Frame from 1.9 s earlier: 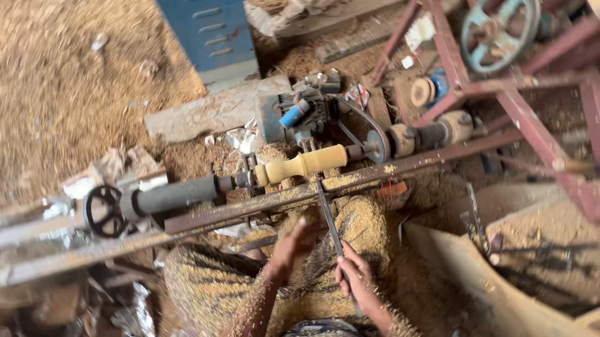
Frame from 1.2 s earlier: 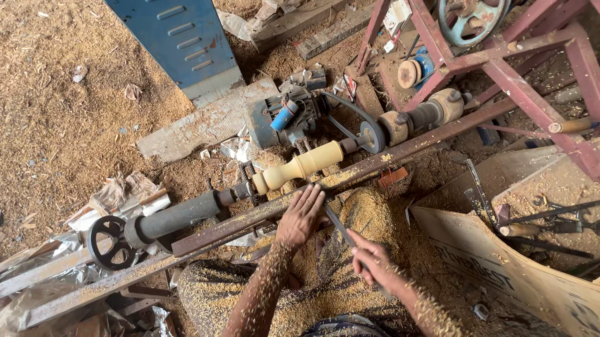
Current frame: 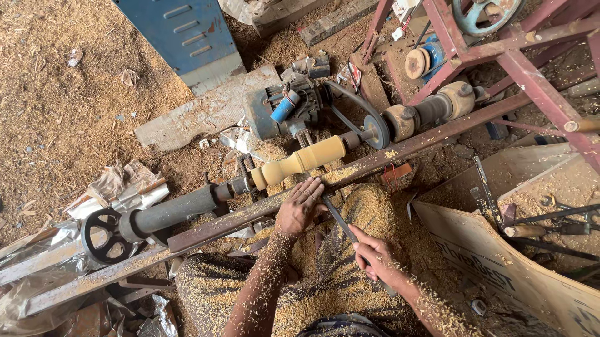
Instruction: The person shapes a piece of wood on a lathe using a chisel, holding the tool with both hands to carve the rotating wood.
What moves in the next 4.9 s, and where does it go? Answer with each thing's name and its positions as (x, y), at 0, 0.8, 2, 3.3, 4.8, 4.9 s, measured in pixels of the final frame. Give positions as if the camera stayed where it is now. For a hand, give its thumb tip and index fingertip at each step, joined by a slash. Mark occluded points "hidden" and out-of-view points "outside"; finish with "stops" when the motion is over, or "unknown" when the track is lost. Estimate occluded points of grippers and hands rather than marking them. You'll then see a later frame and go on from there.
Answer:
left hand: (327, 209)/(321, 183) (324, 211)/(325, 184) (330, 205)/(327, 180) (337, 215)/(332, 181) stops
right hand: (356, 246)/(350, 226) (344, 252)/(343, 228) (356, 246)/(351, 225) stops

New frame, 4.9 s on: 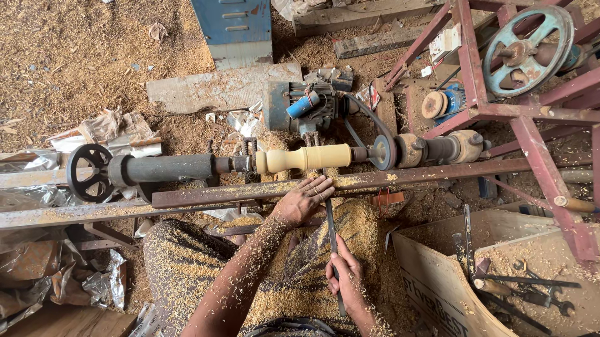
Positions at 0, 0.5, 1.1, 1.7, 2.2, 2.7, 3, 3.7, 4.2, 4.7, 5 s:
long dark metal chisel: (333, 242) (333, 243) (333, 243) (332, 242) (341, 240) stops
right hand: (334, 257)/(338, 235) (333, 256)/(337, 234) (333, 256)/(337, 235) (333, 257)/(338, 235) (343, 255)/(345, 233) stops

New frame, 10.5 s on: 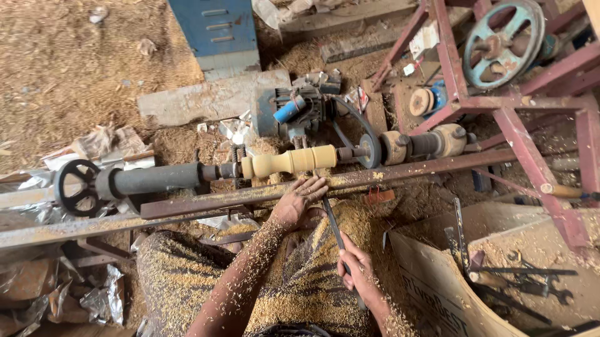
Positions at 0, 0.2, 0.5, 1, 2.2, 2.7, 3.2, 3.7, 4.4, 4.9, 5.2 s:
long dark metal chisel: (338, 239) (340, 237) (338, 237) (331, 242) (336, 240) (338, 235) (333, 238) (335, 238) (339, 247) (326, 247) (319, 248)
left hand: (325, 216)/(327, 182) (325, 217)/(327, 183) (324, 214)/(327, 182) (320, 216)/(326, 184) (323, 214)/(326, 183) (324, 213)/(325, 182) (322, 214)/(326, 183) (322, 214)/(323, 187) (283, 246)/(279, 247) (305, 226)/(305, 195) (310, 227)/(312, 193)
right hand: (342, 252)/(341, 231) (344, 250)/(343, 229) (341, 251)/(341, 231) (332, 253)/(334, 232) (338, 252)/(339, 229) (342, 248)/(342, 228) (335, 250)/(337, 229) (337, 248)/(337, 228) (340, 268)/(346, 246) (328, 262)/(329, 239) (322, 264)/(324, 241)

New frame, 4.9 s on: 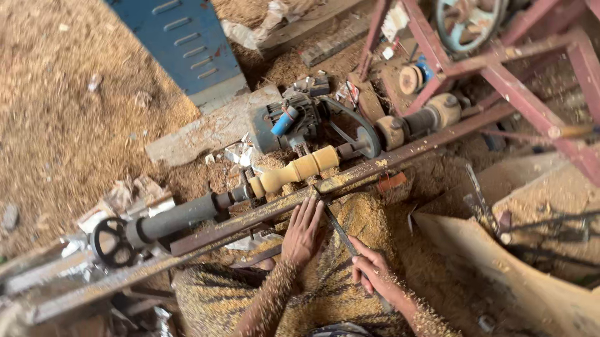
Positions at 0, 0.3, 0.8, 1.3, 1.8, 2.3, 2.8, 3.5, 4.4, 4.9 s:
long dark metal chisel: (349, 245) (343, 247) (347, 247) (344, 247) (343, 247) (338, 252) (340, 250) (345, 246) (334, 251) (338, 246)
left hand: (324, 229)/(317, 200) (329, 229)/(323, 196) (321, 224)/(320, 194) (328, 230)/(318, 195) (328, 231)/(317, 194) (328, 236)/(327, 194) (329, 236)/(325, 192) (334, 236)/(326, 192) (322, 237)/(312, 194) (324, 233)/(313, 192)
right hand: (354, 259)/(350, 237) (349, 263)/(346, 240) (352, 259)/(348, 237) (349, 259)/(346, 237) (347, 256)/(344, 235) (341, 264)/(342, 241) (343, 262)/(344, 240) (350, 261)/(349, 240) (338, 262)/(338, 240) (343, 258)/(342, 235)

